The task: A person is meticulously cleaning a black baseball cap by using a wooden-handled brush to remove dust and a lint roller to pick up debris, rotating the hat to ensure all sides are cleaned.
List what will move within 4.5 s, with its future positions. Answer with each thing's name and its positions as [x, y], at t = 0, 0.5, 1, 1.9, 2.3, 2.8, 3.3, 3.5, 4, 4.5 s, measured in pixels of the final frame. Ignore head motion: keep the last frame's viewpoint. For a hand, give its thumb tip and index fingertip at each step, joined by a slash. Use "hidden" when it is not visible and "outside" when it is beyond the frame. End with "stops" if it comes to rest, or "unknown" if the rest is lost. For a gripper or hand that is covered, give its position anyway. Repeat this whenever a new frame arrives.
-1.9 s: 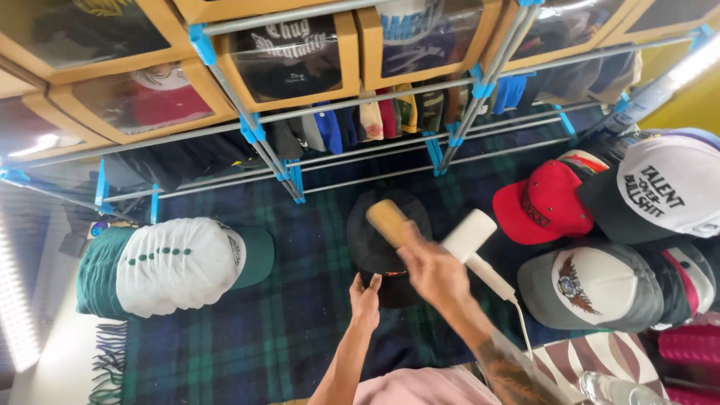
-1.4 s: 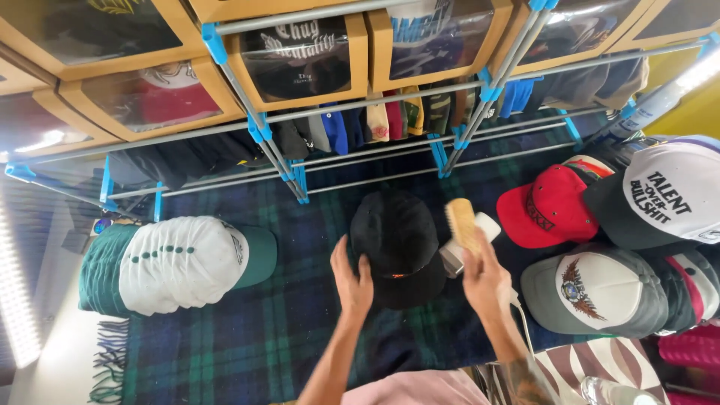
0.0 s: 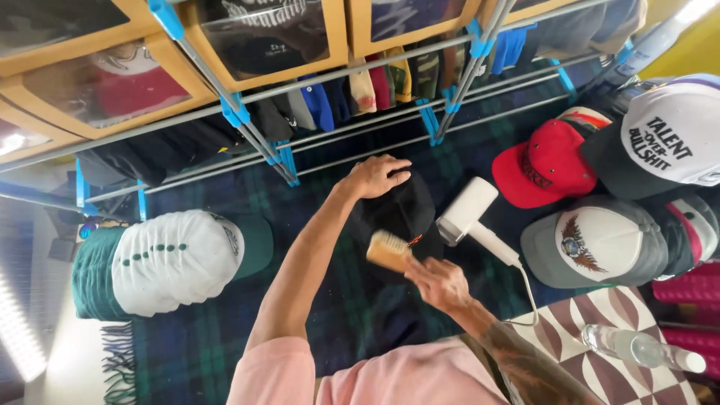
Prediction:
wooden-handled brush: [407, 262] [384, 255] [409, 256] [492, 234] [489, 234] [523, 236] [454, 296] stops
white handheld steamer with cord: [470, 220] [470, 220] [470, 220] [470, 220] [470, 220] [470, 220] [470, 220] [471, 222] [468, 285] [470, 287]
left hand: [409, 172]/[410, 162] [407, 172]/[411, 164] [403, 171]/[406, 163] [404, 173]/[405, 163] [401, 173]/[403, 164] [395, 194]/[390, 173] [373, 264]/[370, 271] [354, 258]/[347, 262] [369, 263]/[377, 269] [343, 255]/[354, 256]
right hand: [410, 270]/[403, 257] [395, 274]/[383, 258] [423, 261]/[413, 254] [492, 251]/[487, 250] [488, 244]/[479, 239] [507, 255]/[502, 241] [467, 260]/[475, 239] [470, 242]/[484, 234] [482, 283]/[487, 274] [480, 279]/[485, 290]

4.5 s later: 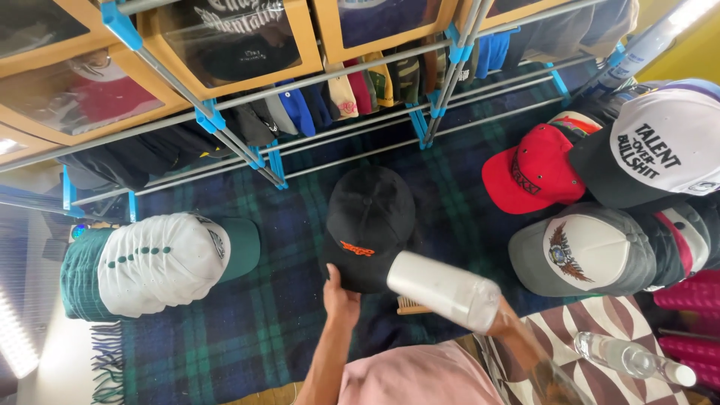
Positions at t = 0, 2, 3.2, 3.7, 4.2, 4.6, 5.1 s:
black baseball cap with orange logo: [369, 225] [377, 223] [377, 223] [378, 241] [369, 237] [368, 232] [370, 216]
wooden-handled brush: [416, 308] [416, 308] [429, 307] [311, 257] [299, 238] [277, 193] [302, 266]
white handheld steamer with cord: [450, 295] [482, 239] [443, 224] stops
left hand: [327, 259]/[340, 260] [393, 317]/[389, 311] [360, 265]/[346, 270] [370, 260]/[369, 261] [366, 260]/[364, 262] [368, 259]/[367, 259] [370, 263]/[366, 253]
right hand: [465, 285]/[469, 297] [472, 261]/[477, 274] [435, 308]/[440, 302] [334, 239]/[347, 232] [316, 225]/[321, 228] [316, 185]/[320, 188] [328, 247]/[338, 251]

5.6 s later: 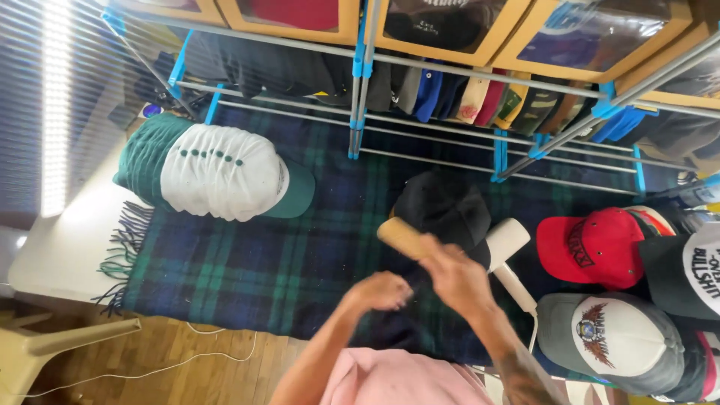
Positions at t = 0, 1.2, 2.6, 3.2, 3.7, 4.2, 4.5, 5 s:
black baseball cap with orange logo: [442, 216] [460, 225] [462, 224] [453, 221] [443, 218] [438, 214] [447, 217] [444, 219]
wooden-handled brush: [417, 247] [428, 276] [433, 273] [444, 258] [437, 278] [430, 279] [438, 288] [433, 283]
left hand: [412, 289]/[411, 290] [467, 194]/[453, 171] [478, 204]/[468, 176] [485, 209]/[485, 185] [479, 199]/[470, 177] [471, 184]/[452, 170] [477, 199]/[463, 169] [474, 213]/[472, 186]
right hand: [424, 262]/[424, 241] [431, 286]/[425, 275] [439, 279]/[427, 271] [452, 271]/[441, 261] [443, 282]/[434, 272] [442, 285]/[431, 276] [442, 292]/[432, 281] [442, 280]/[430, 273]

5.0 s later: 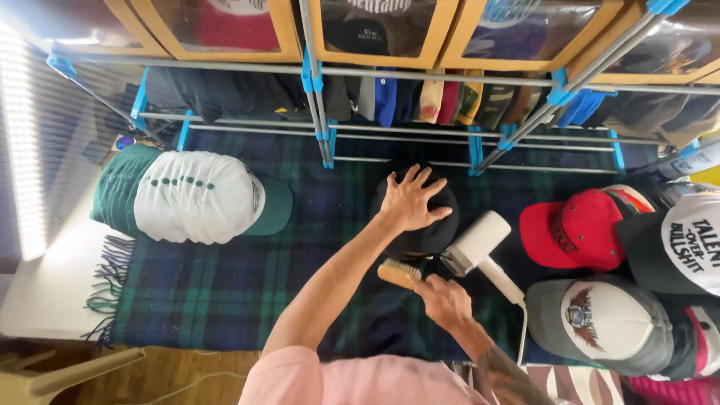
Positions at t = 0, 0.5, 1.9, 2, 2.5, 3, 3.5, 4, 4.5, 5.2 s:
black baseball cap with orange logo: [419, 216] [413, 216] [411, 217] [415, 215] [408, 220] [406, 210] [409, 210] [410, 215] [402, 214] [402, 214]
wooden-handled brush: [415, 282] [407, 279] [420, 274] [425, 273] [430, 268] [431, 266] [479, 240] [485, 242] [466, 217] [507, 195]
left hand: [448, 207]/[445, 179] [448, 201]/[439, 174] [449, 204]/[443, 179] [449, 203]/[442, 177] [450, 204]/[438, 174] [445, 204]/[441, 177] [418, 192]/[412, 170] [379, 193]/[382, 176] [365, 220]/[347, 216] [363, 217]/[346, 213]
right hand: [424, 278]/[411, 272] [413, 278]/[408, 272] [430, 281]/[426, 271] [430, 284]/[430, 279] [432, 279]/[430, 267] [433, 284]/[425, 270] [474, 256]/[485, 238] [468, 261]/[477, 243] [476, 236]/[468, 219] [502, 206]/[505, 204]

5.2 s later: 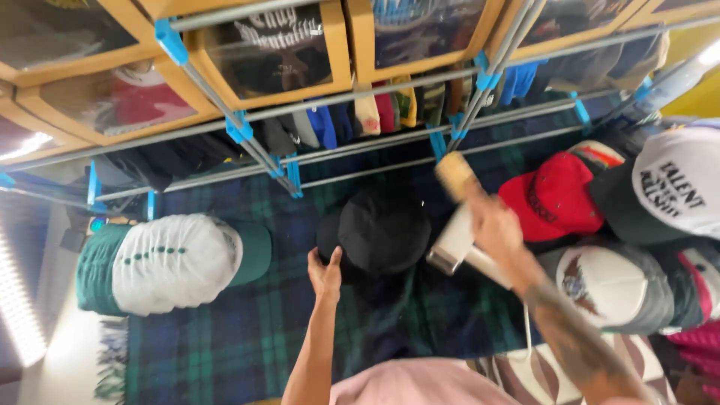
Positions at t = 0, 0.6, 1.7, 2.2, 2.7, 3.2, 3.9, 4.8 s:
black baseball cap with orange logo: [376, 233] [371, 227] [384, 222] [390, 223] [373, 221] [374, 216] [377, 229] [380, 238]
wooden-handled brush: [468, 194] [453, 207] [439, 187] [442, 223] [431, 233] [458, 246] [412, 176] [438, 205]
left hand: [337, 247]/[322, 245] [336, 207]/[333, 191] [402, 180]/[420, 165] [408, 181]/[424, 170] [359, 180]/[361, 161] [339, 184]/[336, 170] [346, 268]/[338, 265] [359, 264]/[350, 264]
right hand: [465, 206]/[469, 202] [458, 233]/[453, 227] [448, 204]/[441, 197] [444, 240]/[445, 242] [439, 236]/[442, 229] [456, 258]/[457, 241] [421, 193]/[411, 182] [441, 227]/[432, 212]

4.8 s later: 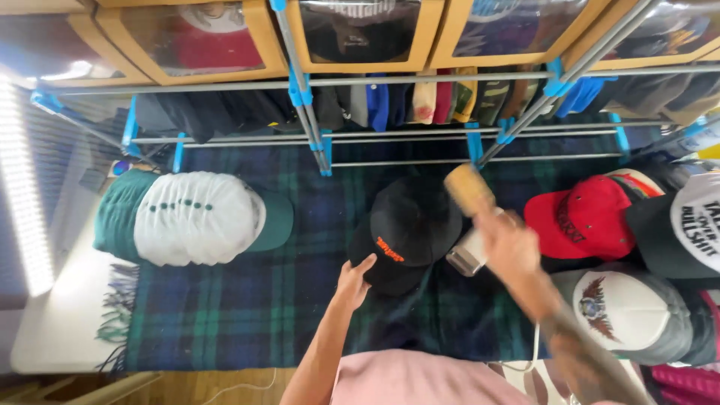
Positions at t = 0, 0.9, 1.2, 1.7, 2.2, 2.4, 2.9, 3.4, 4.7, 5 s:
wooden-handled brush: [479, 207] [416, 272] [497, 271] [432, 281] [402, 276] [402, 271] [384, 269] [396, 282] [470, 297] [505, 266]
left hand: [384, 253]/[372, 252] [412, 283]/[409, 270] [410, 279]/[402, 272] [407, 277]/[401, 271] [414, 287]/[412, 278] [410, 287]/[408, 278] [416, 290]/[405, 274] [371, 269]/[392, 264] [367, 266]/[384, 258] [386, 264]/[385, 262]
right hand: [478, 229]/[472, 213] [438, 280]/[417, 272] [501, 289]/[496, 279] [448, 280]/[451, 274] [402, 281]/[411, 279] [402, 280]/[410, 280] [391, 275]/[402, 278] [405, 291]/[417, 292] [471, 300]/[480, 294] [496, 267]/[503, 262]

